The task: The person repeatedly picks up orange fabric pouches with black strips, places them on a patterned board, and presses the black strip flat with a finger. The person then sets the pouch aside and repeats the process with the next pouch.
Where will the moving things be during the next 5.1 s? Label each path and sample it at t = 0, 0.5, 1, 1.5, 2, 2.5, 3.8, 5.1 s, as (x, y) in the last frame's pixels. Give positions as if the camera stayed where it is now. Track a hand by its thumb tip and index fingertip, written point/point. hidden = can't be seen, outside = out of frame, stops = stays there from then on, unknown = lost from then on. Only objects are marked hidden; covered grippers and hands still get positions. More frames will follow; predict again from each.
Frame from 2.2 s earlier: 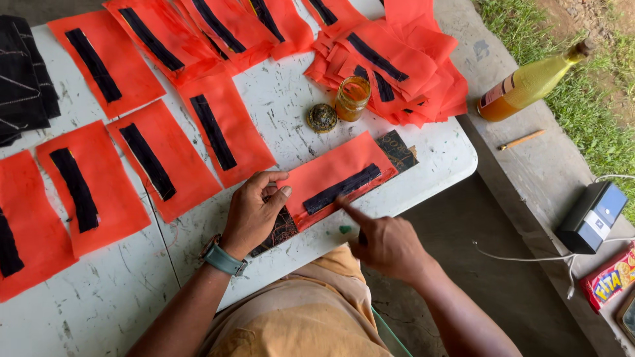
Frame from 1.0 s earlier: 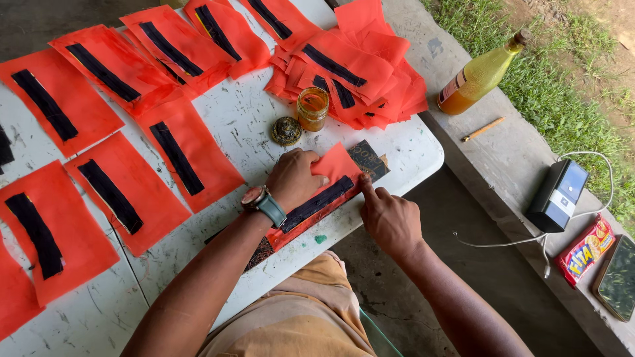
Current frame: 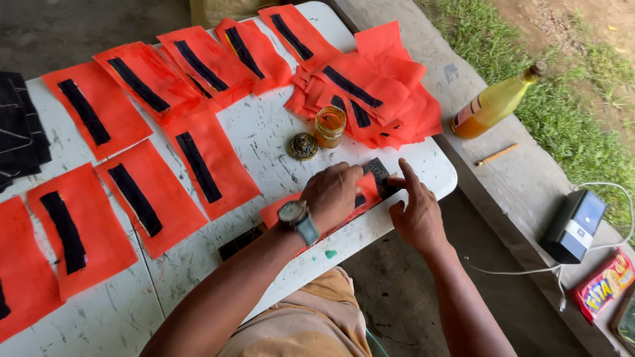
orange pouch with black strip: (359, 196) (409, 227) (312, 178) (310, 174) (310, 174) (309, 176) (310, 173) (423, 167)
left hand: (360, 183)/(356, 179) (386, 193)/(384, 184) (281, 149)/(282, 147) (295, 153)/(292, 147) (289, 149)/(287, 143) (290, 149)/(287, 138) (274, 126)/(282, 115) (359, 171)/(386, 159)
right hand: (403, 202)/(408, 154) (425, 172)/(437, 128) (368, 133)/(335, 119) (367, 124)/(332, 115) (382, 136)/(350, 119) (358, 275)/(346, 205) (362, 245)/(347, 211) (410, 187)/(413, 165)

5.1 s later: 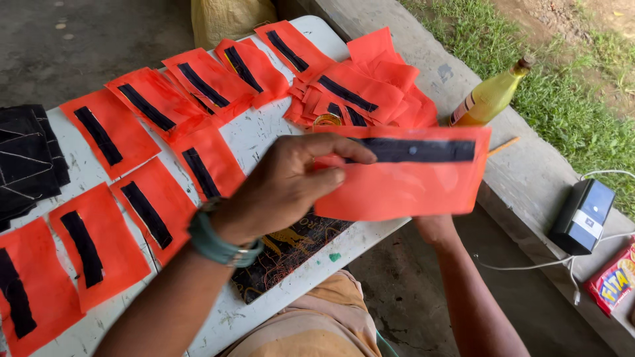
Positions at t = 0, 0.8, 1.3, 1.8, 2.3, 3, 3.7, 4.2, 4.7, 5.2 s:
orange pouch with black strip: (399, 173) (312, 212) (305, 212) (301, 218) (299, 217) (308, 211) (314, 210) stops
left hand: (338, 180)/(363, 167) (288, 240)/(286, 215) (283, 240)/(280, 216) (275, 246)/(275, 220) (272, 249)/(270, 220) (282, 236)/(279, 212) (279, 222)/(278, 204) (280, 224)/(277, 204) (278, 227)/(275, 207) (275, 222)/(270, 202)
right hand: (400, 192)/(401, 170) (360, 136)/(326, 117) (351, 127)/(318, 126) (386, 266)/(362, 199) (344, 290)/(320, 224) (361, 250)/(354, 190) (325, 296)/(290, 249) (363, 255)/(343, 209) (340, 150)/(334, 133) (332, 151)/(329, 129)

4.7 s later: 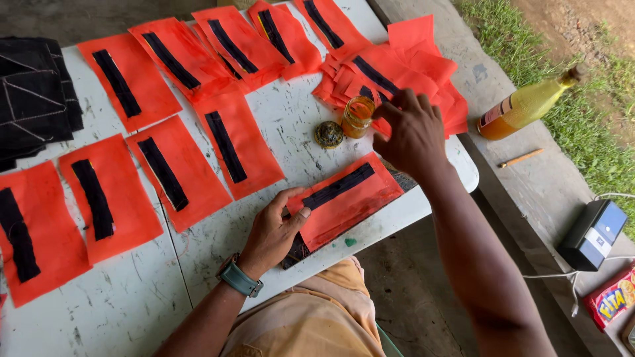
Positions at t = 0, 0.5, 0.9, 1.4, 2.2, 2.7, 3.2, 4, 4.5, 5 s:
orange pouch with black strip: (344, 199) (343, 198) (349, 194) (350, 198) (385, 192) (387, 212) (334, 180) (327, 176) stops
dark patterned board: (342, 209) (342, 209) (342, 209) (342, 209) (369, 200) (346, 207) stops
left hand: (307, 209)/(302, 189) (303, 204)/(298, 183) (304, 188)/(297, 169) (349, 186)/(343, 145) (376, 207)/(372, 195) (367, 181)/(370, 165) (307, 149)/(306, 151) stops
right hand: (376, 139)/(374, 120) (370, 139)/(370, 116) (373, 265)/(364, 199) (343, 277)/(319, 237) (425, 188)/(430, 140) (436, 161)/(446, 126) (379, 126)/(347, 117) (396, 256)/(374, 205) (394, 239)/(383, 185) (374, 256)/(359, 209)

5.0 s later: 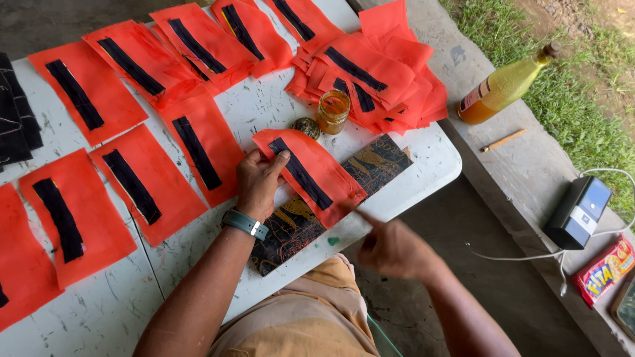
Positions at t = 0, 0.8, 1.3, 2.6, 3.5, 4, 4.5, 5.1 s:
orange pouch with black strip: (311, 177) (309, 173) (309, 176) (313, 180) (254, 214) (46, 98) outside (74, 55)
dark patterned board: (326, 205) (326, 205) (326, 205) (326, 205) (332, 204) (332, 182) (317, 171) (317, 171)
left hand: (285, 154)/(282, 148) (284, 151)/(278, 147) (288, 157)/(281, 148) (289, 152)/(283, 144) (222, 169)/(230, 147) (23, 72)/outside outside (55, 23)/outside
right hand: (360, 254)/(343, 207) (359, 255)/(338, 218) (367, 225)/(350, 198) (389, 206)/(394, 165) (393, 181)/(419, 147) (383, 172)/(402, 139) (381, 170)/(397, 144) (390, 175)/(409, 154)

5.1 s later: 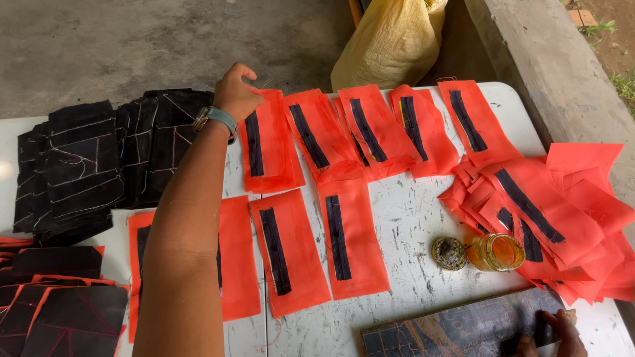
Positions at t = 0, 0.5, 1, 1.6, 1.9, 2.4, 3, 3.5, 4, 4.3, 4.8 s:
orange pouch with black strip: (541, 204) (541, 204) (541, 204) (541, 204) (541, 204) (520, 195) outside outside outside outside (591, 355)
orange pouch with black strip: (476, 120) (476, 120) (476, 120) (476, 120) (476, 120) (476, 120) (476, 120) (476, 120) (480, 156) (489, 169) (496, 182)
left hand: (259, 99)/(252, 77) (254, 95)/(215, 62) (251, 107)/(237, 74) (247, 78)/(243, 75) (221, 102)/(221, 97) (355, 343)/(356, 337) outside (510, 316)/(485, 308) (499, 215)/(503, 207) (509, 141)/(514, 119) (476, 145)/(474, 142)
right hand: (528, 331)/(562, 317) (556, 348)/(586, 329) (542, 338)/(603, 336) (570, 340)/(620, 345) (569, 333)/outside (537, 239)/(575, 199) outside outside outside outside (633, 333)/outside

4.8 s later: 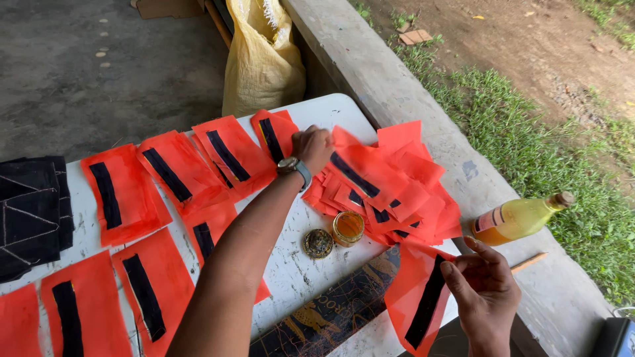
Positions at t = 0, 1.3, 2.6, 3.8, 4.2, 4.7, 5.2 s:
orange pouch with black strip: (422, 296) (404, 308) (436, 286) (395, 251) stops
orange pouch with black strip: (364, 172) (300, 161) (339, 97) (325, 121) (320, 123) stops
left hand: (331, 145)/(329, 143) (273, 144)/(243, 95) (354, 38)/(341, 6) (192, 135)/(181, 111) (146, 210)/(126, 190) (308, 324)/(288, 321) outside/(359, 333)
right hand: (448, 267)/(468, 242) (431, 293)/(477, 241) (461, 247)/(475, 212) (337, 128)/(348, 87) (326, 123)/(335, 77) (419, 166)/(439, 133) (418, 305)/(464, 266)

